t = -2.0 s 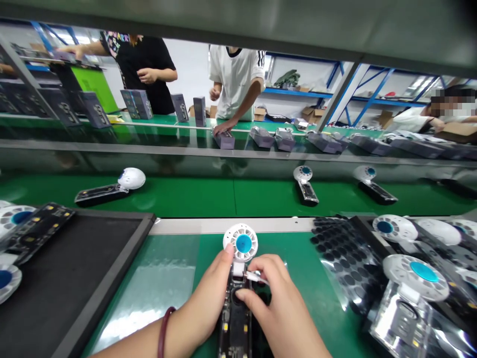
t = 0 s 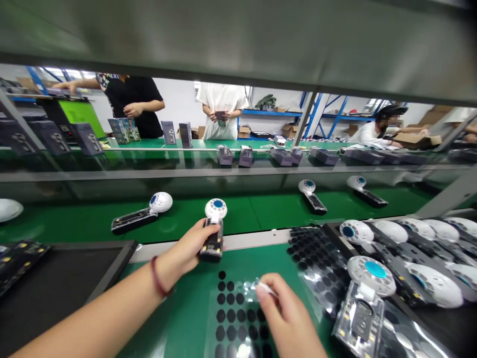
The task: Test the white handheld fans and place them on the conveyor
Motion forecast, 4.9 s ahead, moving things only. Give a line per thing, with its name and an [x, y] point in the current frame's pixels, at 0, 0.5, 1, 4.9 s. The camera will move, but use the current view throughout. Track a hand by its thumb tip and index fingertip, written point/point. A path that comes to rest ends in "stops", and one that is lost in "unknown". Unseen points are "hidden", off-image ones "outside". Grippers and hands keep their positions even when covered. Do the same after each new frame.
white handheld fan: [214, 230] [223, 207] [355, 196] [355, 196]
white handheld fan: [142, 213] [142, 213] [162, 212] [249, 294]
white charging cable plug: [264, 288] [224, 271] [223, 273] [263, 329]
left hand: [220, 221]/[221, 220] [225, 201]/[223, 197] [164, 213]/[164, 213] [239, 299]/[238, 290]
right hand: [263, 287]/[264, 296] [229, 281]/[222, 274] [230, 282]/[223, 283] [263, 327]/[270, 348]

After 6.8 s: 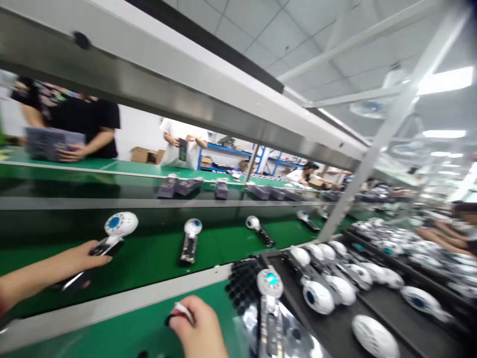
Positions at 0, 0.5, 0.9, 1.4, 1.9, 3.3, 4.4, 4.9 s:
white handheld fan: hidden hidden hidden outside outside [152, 340] [204, 249] [204, 249]
white charging cable plug: [183, 310] [210, 302] outside outside outside outside hidden hidden
right hand: [177, 323]/[172, 319] [199, 314]/[196, 311] outside outside outside outside unknown

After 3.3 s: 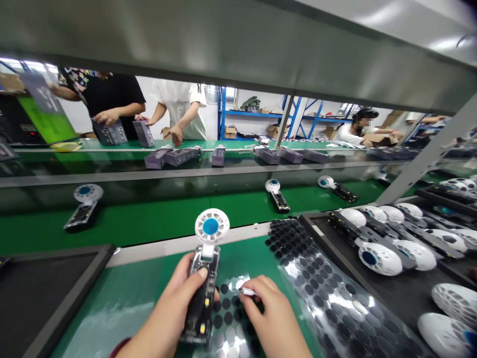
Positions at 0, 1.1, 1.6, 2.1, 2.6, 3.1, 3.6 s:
white handheld fan: [204, 273] [287, 192] stops
white handheld fan: [329, 265] [329, 265] [329, 265] [328, 231] [210, 287] [216, 295] [214, 294]
white charging cable plug: [247, 291] hidden hidden hidden [237, 288] [229, 306] [228, 311]
left hand: [208, 264]/[206, 255] [212, 235]/[212, 221] [281, 229]/[277, 228] [314, 216]/[299, 192] [205, 253]/[218, 253] [212, 264]/[220, 252] [209, 264]/[218, 255]

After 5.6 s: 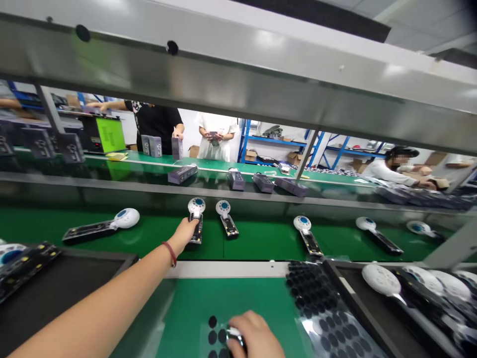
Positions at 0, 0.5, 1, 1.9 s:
white handheld fan: [195, 221] [281, 226] stops
white handheld fan: [227, 219] [235, 219] [219, 217] [228, 327]
white charging cable plug: hidden [214, 316] [219, 312] [241, 349]
left hand: [201, 219]/[201, 220] [238, 215]/[236, 212] [230, 219]/[231, 222] outside/[225, 331]

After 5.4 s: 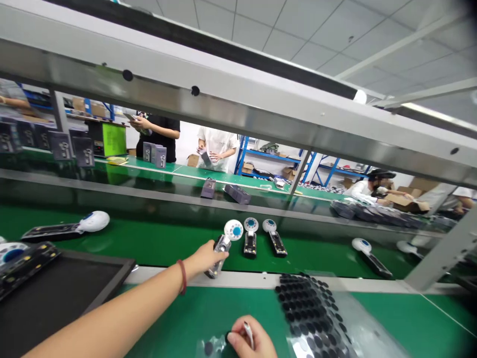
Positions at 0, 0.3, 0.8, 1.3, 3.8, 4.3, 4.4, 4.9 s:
white handheld fan: [224, 247] [223, 315] [223, 326] [223, 326] [261, 241] stops
white handheld fan: [69, 228] [69, 228] [69, 228] [69, 228] hidden hidden hidden [222, 327]
white charging cable plug: [248, 332] [247, 340] [235, 356] outside hidden hidden hidden [265, 334]
left hand: [228, 252]/[227, 253] outside/[223, 330] outside/[221, 331] outside/[222, 335] unknown
right hand: [230, 327]/[235, 329] [236, 337]/[234, 344] [232, 350]/[222, 348] outside/[219, 354] unknown

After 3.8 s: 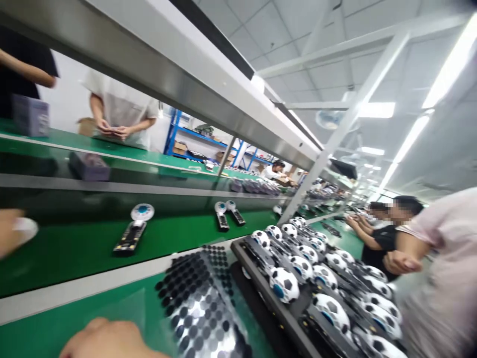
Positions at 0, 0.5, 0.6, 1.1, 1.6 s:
white handheld fan: hidden hidden hidden [100, 344] [115, 348]
white charging cable plug: hidden hidden hidden [146, 328] outside

